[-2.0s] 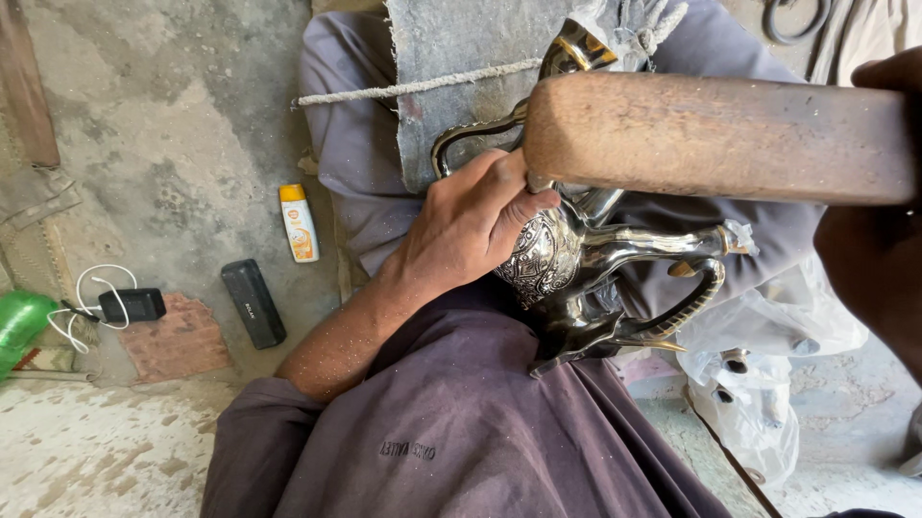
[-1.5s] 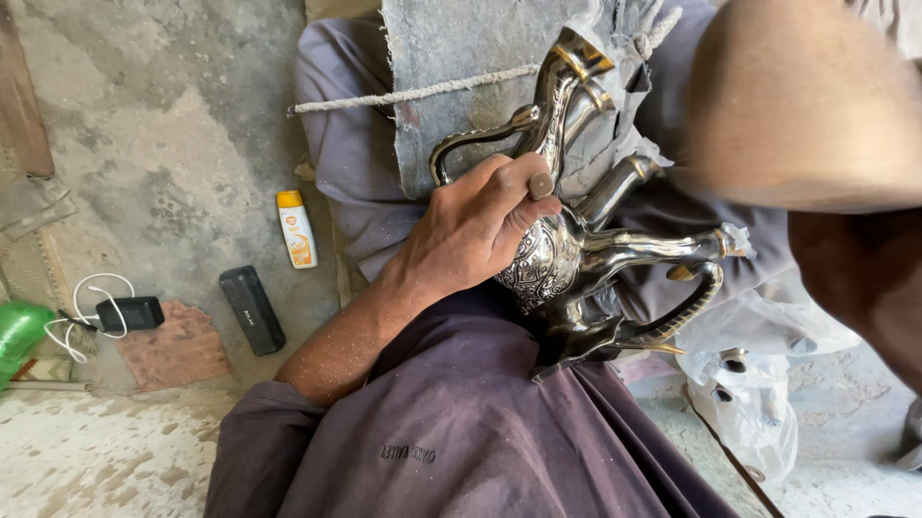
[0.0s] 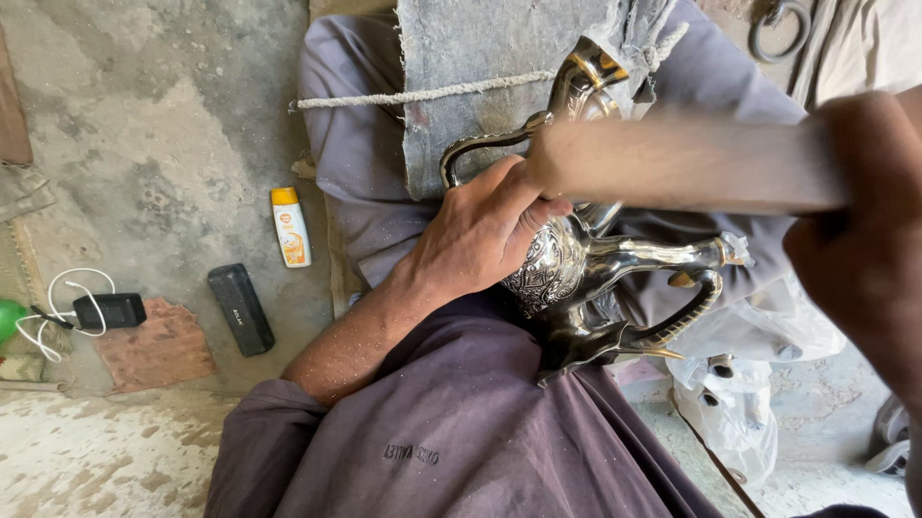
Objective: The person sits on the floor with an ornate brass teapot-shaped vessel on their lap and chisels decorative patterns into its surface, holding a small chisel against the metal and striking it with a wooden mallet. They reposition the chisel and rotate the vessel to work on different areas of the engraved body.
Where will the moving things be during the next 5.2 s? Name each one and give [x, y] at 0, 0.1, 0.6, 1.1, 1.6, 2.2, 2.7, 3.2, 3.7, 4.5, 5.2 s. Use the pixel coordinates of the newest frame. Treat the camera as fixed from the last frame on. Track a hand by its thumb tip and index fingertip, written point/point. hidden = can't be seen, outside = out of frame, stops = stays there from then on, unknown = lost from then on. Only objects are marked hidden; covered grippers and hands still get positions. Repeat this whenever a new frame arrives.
wooden mallet: [691, 163] [742, 139] [712, 175] [708, 105] [557, 129] [584, 124] [567, 164] [593, 161] [552, 129] [534, 154] [556, 147]
small metal chisel: [549, 191] [556, 181] [492, 181] [512, 168] hidden hidden hidden hidden hidden hidden hidden
left hand: [564, 214]/[561, 166] [567, 207]/[555, 169] [528, 185]/[519, 169] [546, 189]/[527, 146] [544, 197]/[525, 196] [549, 204]/[542, 189] [547, 210]/[533, 191] [541, 207]/[528, 185] [536, 207]/[519, 203] [533, 208]/[528, 186] [542, 205]/[524, 194]
right hand: [816, 178]/[824, 170] [812, 181]/[822, 170] [799, 204]/[807, 172] [773, 193]/[775, 132] [756, 196]/[749, 93] [754, 195]/[766, 93] [735, 197]/[750, 120] [751, 200]/[765, 121] [744, 210]/[745, 129] [683, 182]/[705, 101] [723, 179]/[717, 90]

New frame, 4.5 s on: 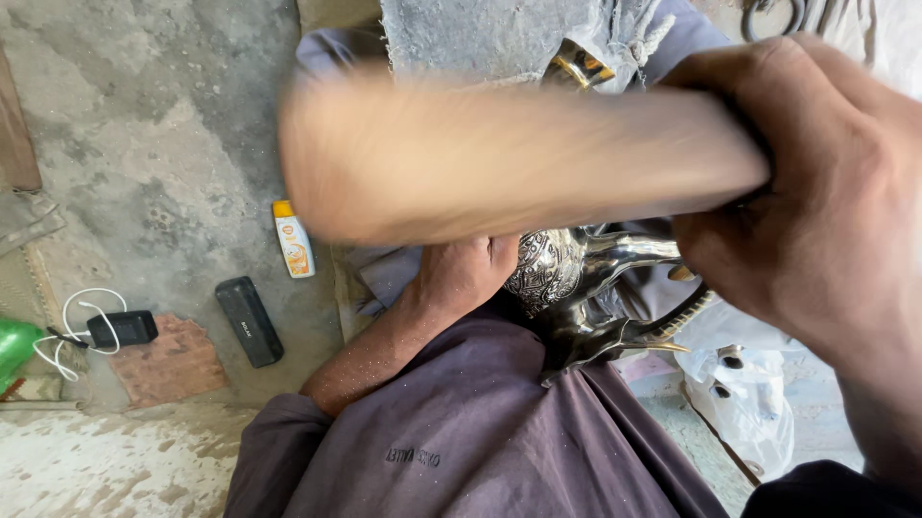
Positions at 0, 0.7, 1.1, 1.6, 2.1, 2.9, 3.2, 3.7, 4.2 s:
wooden mallet: [526, 155] [547, 148] [542, 91] [531, 109] [530, 153] [531, 175] [524, 180] [510, 197] [530, 188]
left hand: [530, 209]/[524, 187] [539, 205]/[521, 195] [531, 205]/[508, 188] [525, 212]/[505, 196] [514, 217]/[505, 193] [511, 228]/[501, 210] [510, 227]/[499, 207] [500, 235]/[500, 223] [503, 235]/[496, 220]
right hand: [676, 176]/[692, 95] [716, 171]/[703, 83] [711, 177]/[714, 98] [687, 173]/[715, 116] [683, 177]/[705, 129] [700, 189]/[695, 129] [669, 181]/[688, 120] [657, 174]/[669, 119] [701, 183]/[702, 132]

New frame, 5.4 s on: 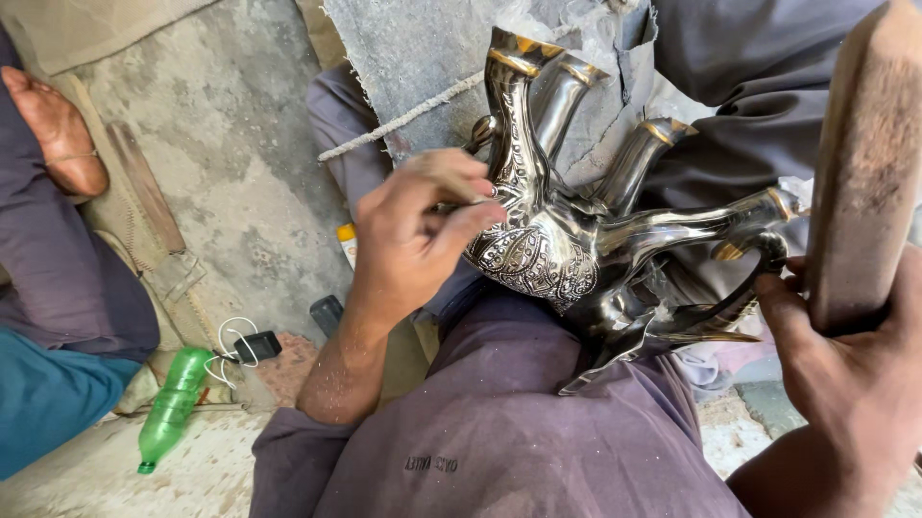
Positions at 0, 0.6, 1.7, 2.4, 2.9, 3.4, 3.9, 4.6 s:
wooden mallet: [864, 173] [865, 258] [885, 104] [531, 284] [597, 171] [608, 200] outside [749, 34]
small metal chisel: [461, 187] [573, 198] [468, 184] hidden hidden hidden [548, 178] [560, 146]
left hand: [492, 206]/[476, 176] [552, 235]/[573, 176] [517, 192]/[481, 173] [534, 228]/[520, 216] [537, 210]/[519, 197] [544, 211]/[518, 194] [571, 194]/[546, 155] [579, 181]/[558, 121]
right hand: [771, 286]/[821, 280] [783, 304]/[819, 283] [838, 245]/[871, 198] [818, 182]/[819, 113] [842, 187]/[839, 111] [855, 199]/[846, 121] [893, 163]/[873, 70] [868, 116]/outside

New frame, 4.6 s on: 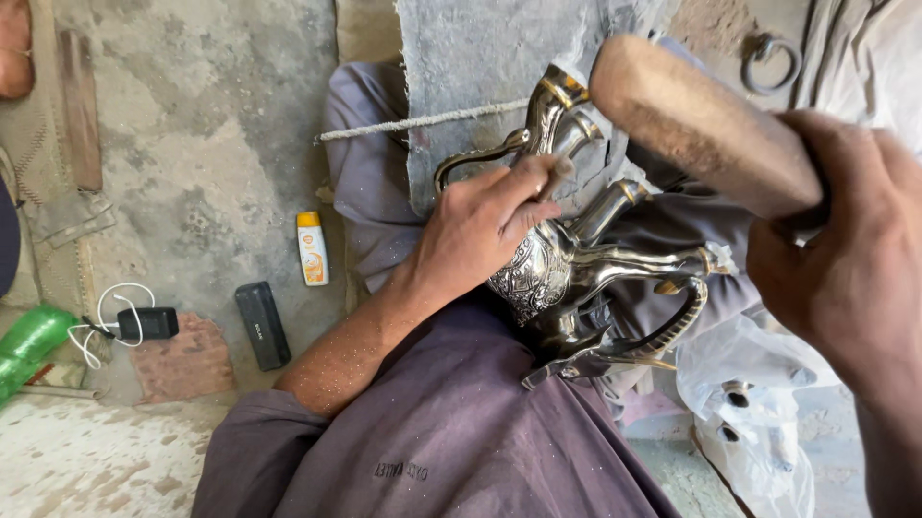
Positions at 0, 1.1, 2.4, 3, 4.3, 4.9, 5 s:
wooden mallet: [709, 129] [642, 163] [757, 195] [793, 210] [805, 233] [645, 172] [553, 210]
small metal chisel: [553, 177] [538, 200] [567, 206] [580, 208] [425, 193] [478, 236] [494, 233]
left hand: [559, 211]/[558, 155] [552, 214]/[537, 182] [559, 238]/[576, 185] [564, 240]/[586, 189] [462, 222]/[439, 199] [515, 241]/[484, 227] [511, 252]/[493, 234]
right hand: [772, 208]/[798, 129] [758, 170]/[762, 126] [799, 270]/[803, 244] [772, 272]/[781, 249] [732, 297]/[774, 284] [728, 229]/[750, 124] [711, 235]/[678, 127]

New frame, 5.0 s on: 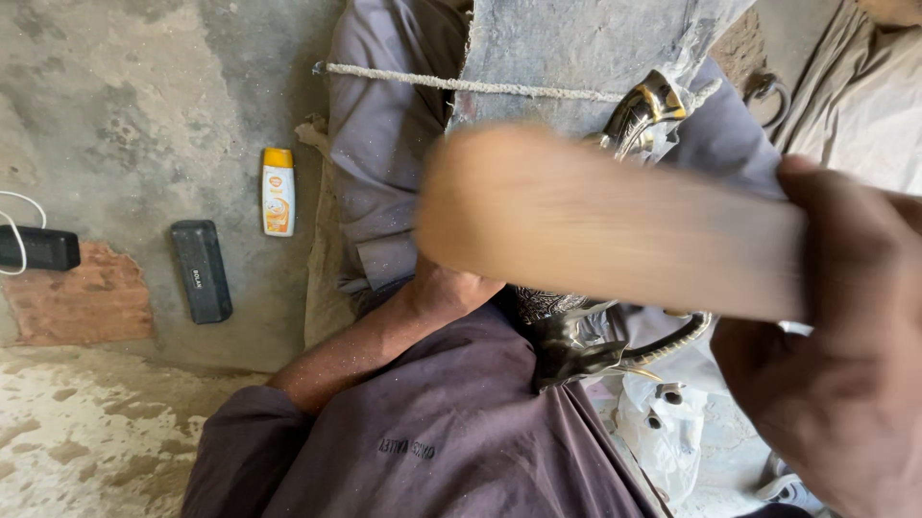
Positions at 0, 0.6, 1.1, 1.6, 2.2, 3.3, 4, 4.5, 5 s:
wooden mallet: [612, 227] [788, 257] [800, 281] [715, 211] [722, 198] [832, 229] [702, 215] [685, 213] [780, 182]
small metal chisel: [516, 225] [636, 221] [599, 191] [562, 216] hidden [540, 192] hidden hidden [511, 239]
left hand: [524, 245]/[514, 225] [578, 212]/[624, 205] [591, 220]/[610, 186] [571, 237]/[563, 198] [574, 243]/[563, 209] [556, 234]/[545, 191] [549, 251]/[542, 217] [538, 255]/[531, 211] [528, 258]/[528, 210]
right hand: [766, 287]/[787, 186] [781, 312]/[837, 262] [793, 338]/[818, 325] [815, 293]/[835, 272] [820, 277]/[840, 253] [856, 324]/[863, 318] [854, 246]/[852, 240] [804, 232]/[805, 209] [766, 225]/[765, 194]

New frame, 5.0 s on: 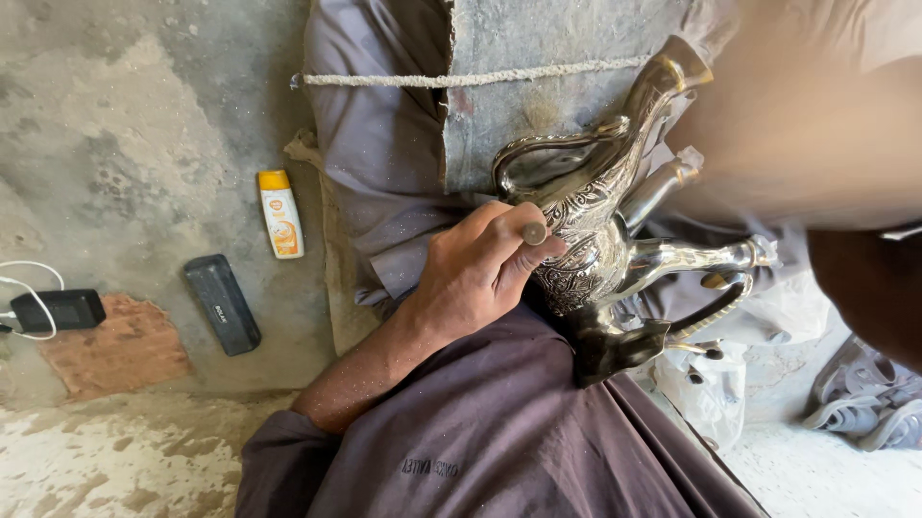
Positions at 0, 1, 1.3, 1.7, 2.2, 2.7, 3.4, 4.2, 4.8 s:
wooden mallet: [821, 129] [731, 168] [880, 120] [677, 234] [770, 206] [716, 185] [714, 187] [739, 175] [639, 200]
small metal chisel: [533, 235] [528, 241] [526, 244] [535, 235] [546, 224] [555, 218] [533, 203] [505, 184] hidden
left hand: [553, 250]/[547, 204] [550, 259]/[553, 216] [544, 261]/[551, 219] [523, 251]/[527, 223] [569, 242]/[560, 212] [569, 234]/[559, 205] [569, 237]/[573, 191] [550, 213]/[527, 171] [537, 239]/[527, 214]
right hand: [810, 178]/[804, 145] [814, 190]/[784, 132] [821, 208]/[789, 148] [778, 239]/[786, 164] [806, 237]/[818, 174] [792, 184]/[805, 140] [783, 185]/[803, 155] [804, 228]/[819, 181] [790, 228]/[802, 179]

